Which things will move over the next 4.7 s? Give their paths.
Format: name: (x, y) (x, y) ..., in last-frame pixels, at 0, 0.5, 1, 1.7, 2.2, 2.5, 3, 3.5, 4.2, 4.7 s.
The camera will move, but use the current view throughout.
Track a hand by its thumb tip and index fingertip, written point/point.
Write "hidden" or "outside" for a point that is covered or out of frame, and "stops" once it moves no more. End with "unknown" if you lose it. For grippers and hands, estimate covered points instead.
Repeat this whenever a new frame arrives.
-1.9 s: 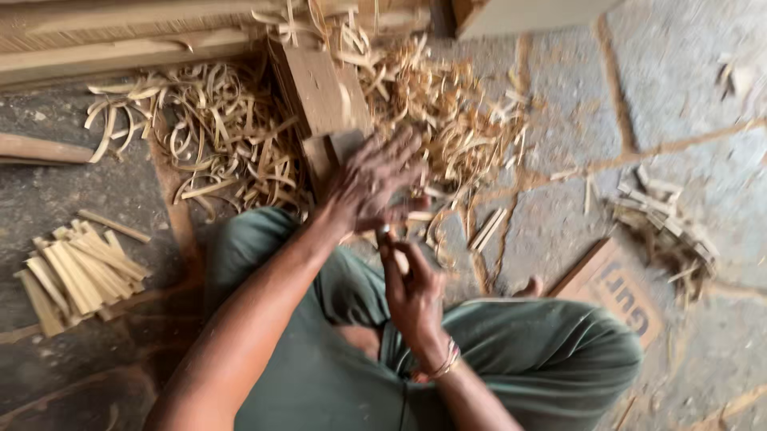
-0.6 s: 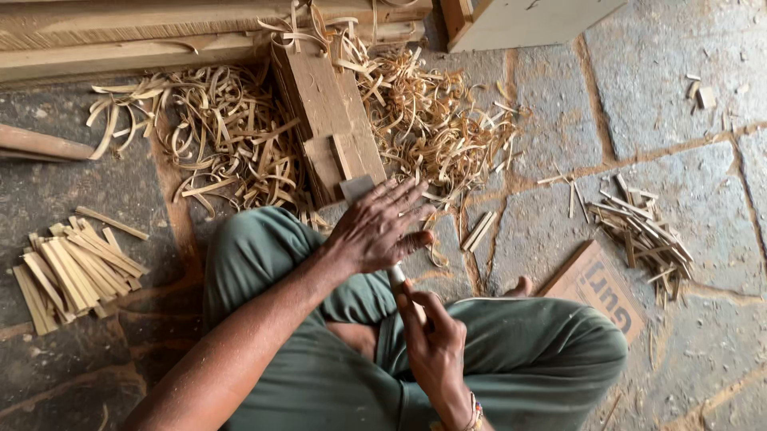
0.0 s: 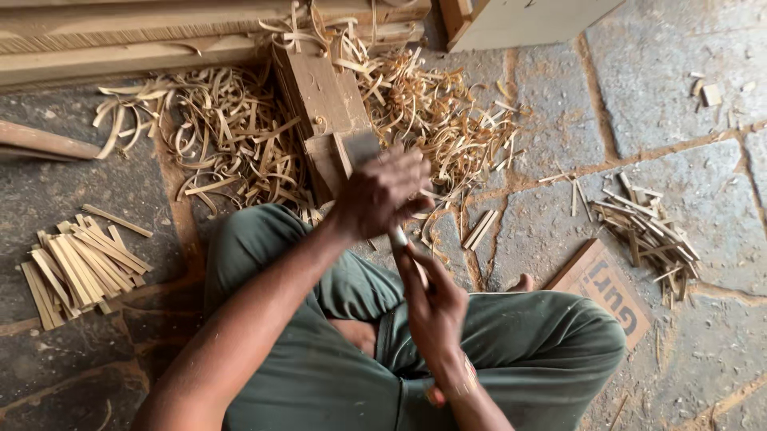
wide chisel with wooden handle: (392, 220) (385, 248) (383, 209) (389, 209) (391, 209) (401, 222) (400, 269) (398, 267) (374, 209) (414, 213)
thin wooden strip: (343, 154) (343, 154) (335, 148) (326, 139) (334, 149) (343, 153) stops
left hand: (423, 207)/(423, 182) (422, 234)/(422, 207) (394, 171)/(390, 148) (328, 155)/(322, 156) (339, 142)/(323, 146) (417, 201)/(402, 193) (435, 264)/(397, 255) (436, 263)/(393, 254) (409, 187)/(411, 159) (310, 111)/(312, 99)
right hand: (408, 264)/(407, 248) (400, 293)/(399, 287) (397, 248)/(398, 233) (400, 248)/(400, 235) (402, 246)/(403, 234) (419, 268)/(419, 254) (415, 313)/(417, 295) (411, 308)/(410, 301) (386, 243)/(383, 245) (429, 257)/(429, 244)

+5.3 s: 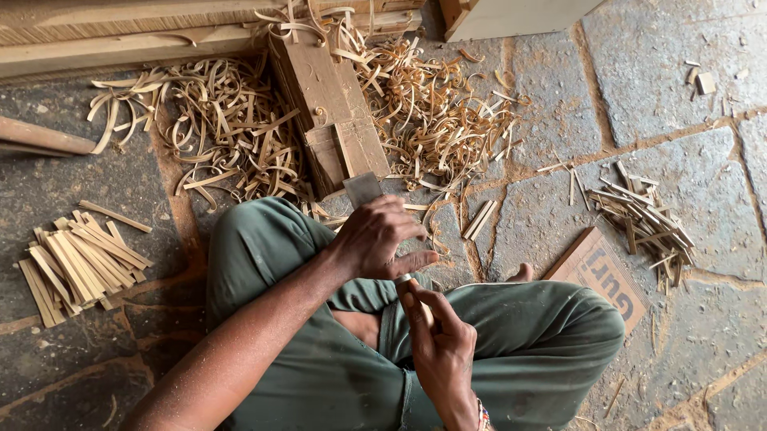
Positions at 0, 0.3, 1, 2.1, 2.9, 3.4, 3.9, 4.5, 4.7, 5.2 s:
wide chisel with wooden handle: (397, 265) (386, 237) (403, 197) (399, 216) (401, 256) (398, 257) (372, 204) (411, 253) (412, 257) (408, 259)
thin wooden strip: (342, 150) (342, 150) (332, 136) (344, 146) stops
left hand: (433, 263)/(418, 236) (421, 233)/(420, 198) (338, 149)/(328, 149) (405, 184)/(395, 168) (437, 237)/(393, 241) (438, 241)/(404, 239) (408, 177)/(402, 167) (445, 249)/(416, 240) (449, 251)/(414, 244) (447, 261)/(430, 233)
right hand: (409, 301)/(408, 292) (397, 272)/(395, 275) (417, 236)/(413, 227) (416, 262)/(416, 248) (418, 294)/(418, 280) (415, 298)/(411, 292) (385, 239)/(386, 242) (428, 288)/(425, 275) (427, 292)/(427, 278) (424, 290)/(423, 289)

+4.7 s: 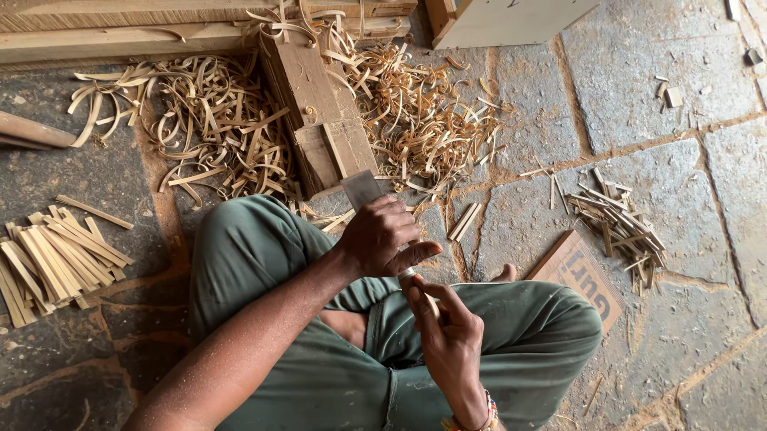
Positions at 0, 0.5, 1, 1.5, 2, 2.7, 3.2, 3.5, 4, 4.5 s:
wide chisel with wooden handle: (400, 260) (397, 262) (367, 213) (398, 212) (397, 263) (401, 272) (395, 269) (380, 242) (363, 194) (377, 192)
thin wooden strip: (334, 150) (334, 150) (334, 150) (334, 150) (334, 150) (334, 150) (334, 150) (334, 150) (313, 141) (297, 134)
left hand: (437, 253)/(402, 247) (435, 263)/(417, 237) (406, 200)/(401, 167) (369, 161)/(365, 158) (432, 259)/(418, 229) (436, 265)/(421, 239) (416, 262)/(421, 218) (408, 228)/(413, 179) (368, 146)/(364, 129) (295, 144)/(293, 151)
right hand: (415, 294)/(415, 281) (412, 293)/(411, 291) (379, 240)/(380, 245) (419, 258)/(415, 246) (414, 296)/(411, 286) (419, 309)/(416, 297) (414, 300)/(412, 303) (397, 271)/(397, 273) (380, 227)/(377, 223) (387, 227)/(386, 221)

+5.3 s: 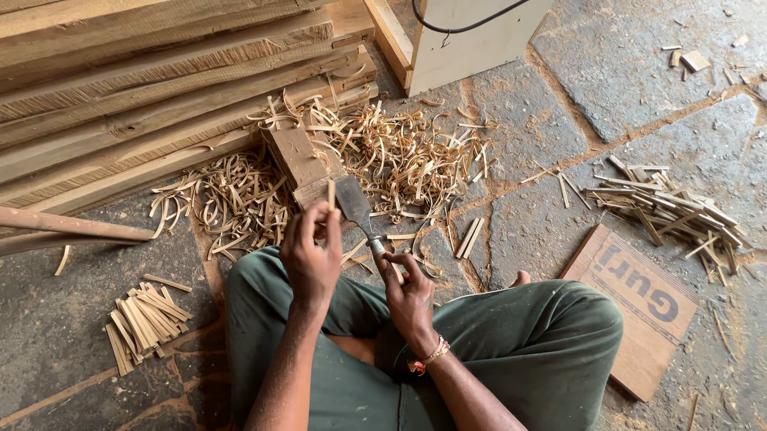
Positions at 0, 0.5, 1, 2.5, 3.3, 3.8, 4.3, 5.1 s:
wide chisel with wooden handle: (370, 235) (371, 237) (387, 242) (376, 253) (397, 294) (392, 290) (367, 242) (357, 233)
thin wooden strip: (332, 196) (314, 193) (318, 200) (318, 200) (318, 200) (318, 200) hidden hidden
left hand: (332, 213)/(327, 209) (322, 203)/(319, 206) (387, 218)/(383, 212) (410, 241)/(408, 211) (430, 284)/(414, 275) (429, 279)/(420, 237) (401, 219)/(396, 190) (228, 172)/(197, 177)
right hand: (386, 264)/(387, 257) (389, 268)/(389, 262) (406, 274)/(403, 260) (387, 278)/(391, 283) (421, 327)/(418, 313) (404, 316)/(408, 319) (377, 262)/(380, 263) (373, 261)/(375, 255)

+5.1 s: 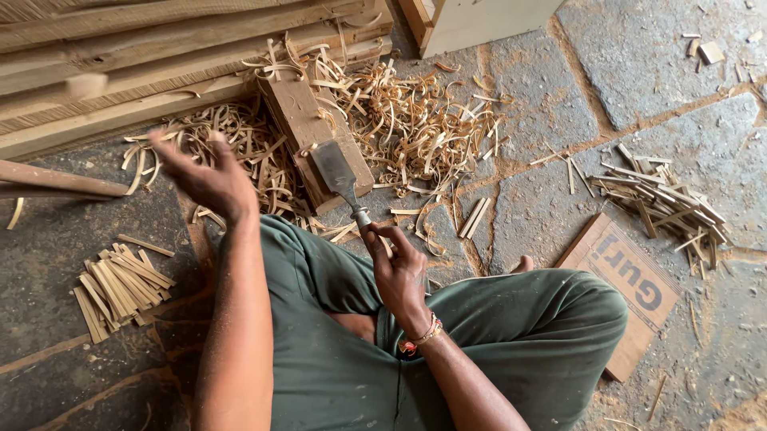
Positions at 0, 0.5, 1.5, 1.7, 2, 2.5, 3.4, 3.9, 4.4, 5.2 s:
wide chisel with wooden handle: (356, 206) (372, 206) (393, 208) (397, 212) (400, 236) (393, 270) (369, 224) (382, 204) (373, 204) (409, 241)
thin wooden strip: hidden hidden (325, 158) (327, 162) (329, 165) (332, 170) (321, 161) (316, 158) (306, 157) (330, 172)
curved wood shaving: hidden (319, 148) (56, 213) stops
left hand: (215, 127)/(178, 129) (312, 156)/(307, 153) (334, 169)/(326, 176) (335, 165)/(330, 172) (360, 162)/(353, 164) (430, 259)/(403, 255) (399, 196)/(397, 168) (322, 163)/(314, 169) (312, 165)/(305, 169) (330, 164)/(324, 166)
right hand: (372, 236)/(373, 230) (388, 237)/(388, 230) (409, 242)/(408, 234) (416, 250)/(415, 240) (422, 277)/(421, 266) (412, 299)/(410, 290) (386, 250)/(385, 249) (400, 236)/(397, 229) (391, 237)/(389, 232) (428, 282)/(427, 274)

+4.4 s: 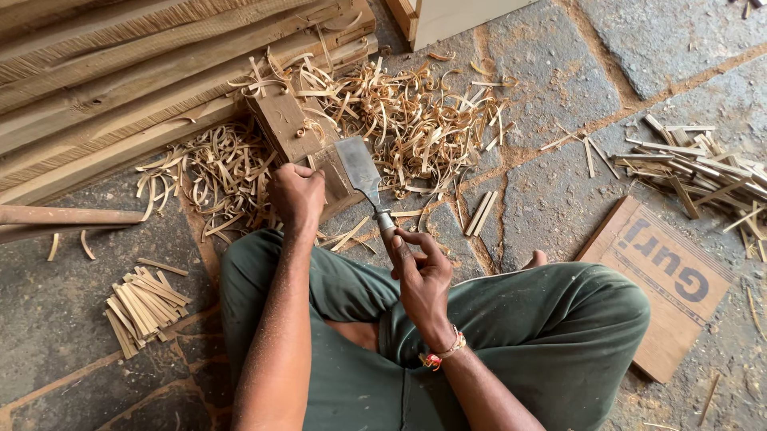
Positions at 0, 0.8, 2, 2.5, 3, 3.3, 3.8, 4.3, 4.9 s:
wide chisel with wooden handle: (378, 207) (416, 243) (397, 267) (399, 278) (370, 210) (373, 208) (379, 199) (350, 204) (349, 202)
thin wooden strip: (313, 165) (336, 178) (329, 178) (329, 178) (324, 172) (320, 169) (316, 164) (319, 211) (325, 218)
left hand: (320, 173)/(313, 177) (335, 170)/(330, 173) (434, 241)/(407, 251) (425, 263)/(428, 231) (406, 188)/(404, 163) (378, 164)/(376, 154) (321, 172)/(316, 174) (318, 216)/(315, 207) (324, 220)/(322, 206)
right hand: (397, 240)/(397, 234) (438, 284)/(437, 276) (416, 299)/(418, 295) (410, 309)/(413, 315) (379, 237)/(382, 237) (393, 235)/(393, 232) (395, 232)/(395, 226) (366, 233)/(369, 229) (355, 238)/(372, 224)

